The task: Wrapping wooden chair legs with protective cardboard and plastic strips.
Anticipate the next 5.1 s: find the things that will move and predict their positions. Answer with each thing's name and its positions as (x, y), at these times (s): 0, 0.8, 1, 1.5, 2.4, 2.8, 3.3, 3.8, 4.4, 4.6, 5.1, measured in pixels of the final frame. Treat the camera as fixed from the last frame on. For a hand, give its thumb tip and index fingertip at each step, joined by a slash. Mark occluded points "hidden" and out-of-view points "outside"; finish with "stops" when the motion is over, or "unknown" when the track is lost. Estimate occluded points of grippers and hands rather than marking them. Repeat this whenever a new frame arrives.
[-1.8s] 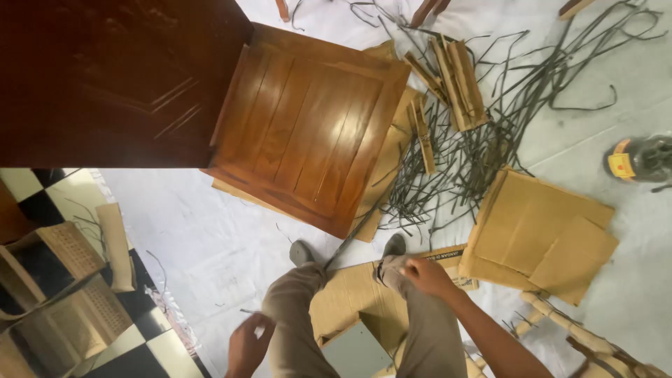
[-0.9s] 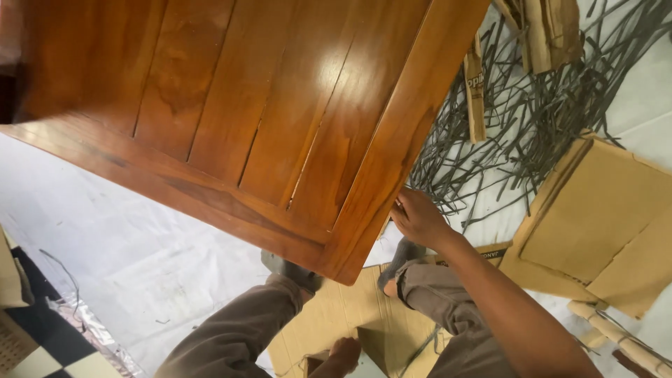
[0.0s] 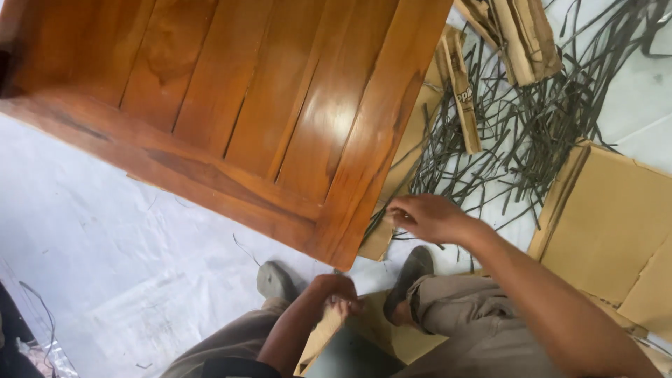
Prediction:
curled cardboard sleeve: hidden hidden hidden hidden hidden hidden (552, 38) (548, 14) (541, 40) (524, 88) (504, 125)
bundle of folded cardboard strips: (517, 38) (517, 38) (517, 38) (517, 38) (517, 38) (517, 38) (517, 38) outside (514, 16) (494, 65) (452, 99)
long black plastic strip: (375, 223) (389, 201) (388, 223) (496, 196) (569, 214) (498, 252) (498, 252) (498, 252) (498, 252) (498, 252) hidden
small grey-topped stool: (352, 353) (352, 336) (352, 336) (352, 336) (352, 336) (352, 336) hidden hidden hidden hidden hidden
left hand: (358, 304)/(348, 309) (374, 241)/(372, 244) (395, 231)/(391, 240) (373, 242)/(371, 245) (483, 288)/(479, 276) (430, 251)/(428, 245) (409, 209)/(403, 188) (397, 198)/(396, 160) (395, 196)/(396, 157) (395, 198)/(396, 158) (390, 208)/(390, 191)
right hand: (391, 216)/(394, 216) (412, 198)/(411, 190) (406, 225)/(387, 208) (660, 133)/(637, 130) (590, 246)/(589, 237) (555, 231)/(549, 212) (508, 143)/(514, 130) (510, 67)/(553, 41) (512, 81)/(527, 68) (487, 124)/(500, 120) (475, 161)/(479, 162)

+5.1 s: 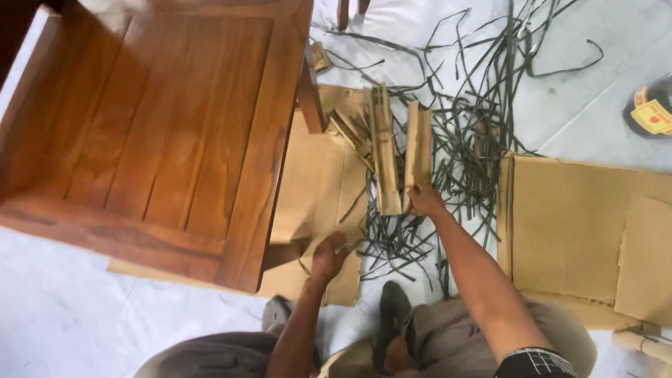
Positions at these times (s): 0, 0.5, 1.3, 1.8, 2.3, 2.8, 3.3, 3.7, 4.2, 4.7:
curled cardboard sleeve: (418, 152) (407, 147) (354, 242) (282, 262) (263, 266) (255, 272) (248, 271) (242, 269) (251, 272) (252, 274)
left hand: (347, 250)/(343, 234) (336, 266)/(340, 249) (346, 277)/(328, 255) (295, 278)/(265, 271) (276, 272)/(241, 261) (274, 267)/(229, 256) (278, 256)/(226, 243) (271, 253)/(220, 245) (276, 256)/(227, 241) (279, 250)/(240, 231)
right hand: (409, 188)/(415, 187) (402, 178)/(408, 169) (344, 261)/(339, 245) (304, 260)/(296, 245) (284, 265)/(279, 240) (270, 267)/(268, 243) (261, 263)/(262, 244) (258, 260)/(257, 232) (255, 267)/(254, 230) (260, 275)/(259, 229)

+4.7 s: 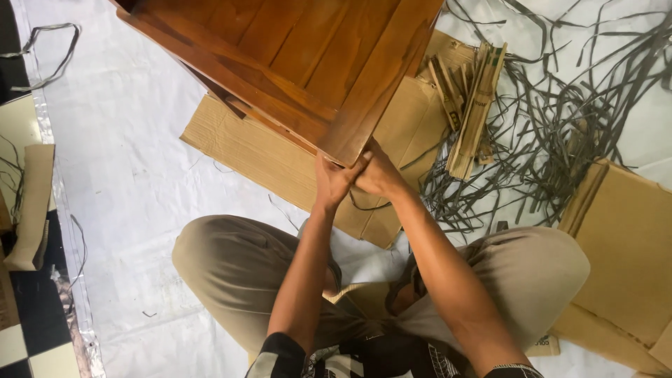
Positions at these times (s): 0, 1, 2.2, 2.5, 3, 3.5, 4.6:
curled cardboard sleeve: (341, 167) (343, 162) (344, 164) (343, 159) (345, 157) (354, 160) (350, 168)
short black plastic strip: (369, 208) (389, 190) (369, 203) (366, 226) (397, 127) (352, 162) (337, 157)
left hand: (370, 159)/(339, 129) (365, 156)/(345, 132) (371, 155)/(348, 133) (369, 155)/(350, 135) (372, 155)/(348, 130) (342, 152)/(338, 128) (330, 161)/(327, 157)
right hand: (340, 175)/(354, 136) (396, 205)/(394, 205) (381, 220)/(382, 222) (383, 232)/(384, 238) (403, 149)/(400, 146) (347, 165)/(363, 143) (337, 163)/(363, 143)

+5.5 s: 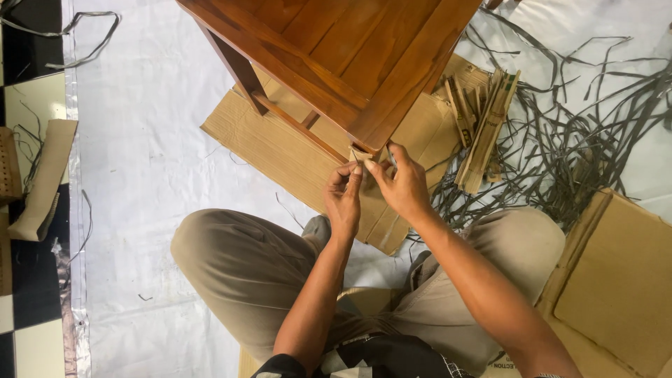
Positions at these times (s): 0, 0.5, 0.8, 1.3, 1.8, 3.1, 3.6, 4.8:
short black plastic strip: (356, 160) (357, 169) (361, 170) (352, 178) (349, 176) (365, 182) (359, 176) (357, 162)
left hand: (361, 166)/(360, 169) (360, 174)/(358, 177) (367, 178)/(363, 183) (366, 181)/(369, 182) (347, 177)/(350, 173) (358, 174)/(362, 181) (364, 173)/(365, 176) (355, 171)/(359, 163)
right hand: (367, 161)/(383, 148) (370, 169)/(373, 167) (360, 164)/(362, 166) (362, 169)/(366, 166) (358, 170)/(361, 164) (385, 206)/(380, 203) (368, 185)/(370, 176) (366, 174)/(365, 174)

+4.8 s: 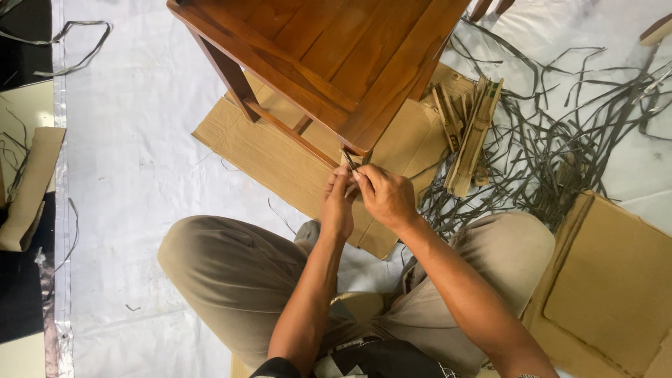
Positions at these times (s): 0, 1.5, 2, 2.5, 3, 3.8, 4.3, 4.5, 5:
short black plastic strip: (351, 164) (354, 162) (358, 153) (361, 155) (360, 162) (364, 164) (365, 162) (363, 165) (358, 162)
left hand: (348, 172)/(353, 164) (347, 170)/(341, 176) (348, 174)/(344, 182) (345, 173)/(342, 180) (341, 167)/(341, 171) (365, 175)/(367, 172) (367, 183)/(368, 177) (365, 181)/(363, 170) (352, 166)/(356, 170)
right hand: (360, 174)/(359, 175) (369, 173)/(367, 166) (373, 157)/(372, 153) (376, 159)/(374, 157) (379, 169)/(374, 163) (376, 165)/(375, 162) (368, 163)/(370, 160) (365, 166)/(365, 162) (363, 168)/(363, 166)

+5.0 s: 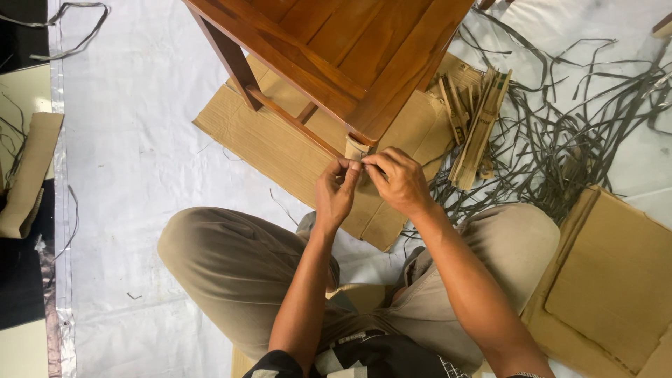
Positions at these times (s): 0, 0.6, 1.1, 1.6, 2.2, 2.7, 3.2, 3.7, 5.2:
short black plastic strip: (361, 160) (365, 160) (362, 156) (362, 157) (361, 162) (367, 156) (365, 154) (363, 145) (363, 145)
thin black plastic strip: hidden hidden hidden (433, 160) (433, 160) hidden hidden hidden (391, 179)
left hand: (355, 163)/(359, 168) (360, 159)/(363, 163) (360, 159)/(363, 164) (361, 163)/(362, 164) (364, 170)/(364, 167) (362, 172)/(360, 173) (368, 170)/(365, 174) (367, 163)/(364, 171) (396, 196)/(396, 194)
right hand: (366, 165)/(366, 163) (369, 165)/(375, 159) (369, 163)/(366, 161) (368, 166)/(365, 160) (370, 171)/(367, 163) (383, 152)/(383, 149) (381, 146)/(382, 148) (415, 133)/(414, 130) (390, 180)/(388, 175)

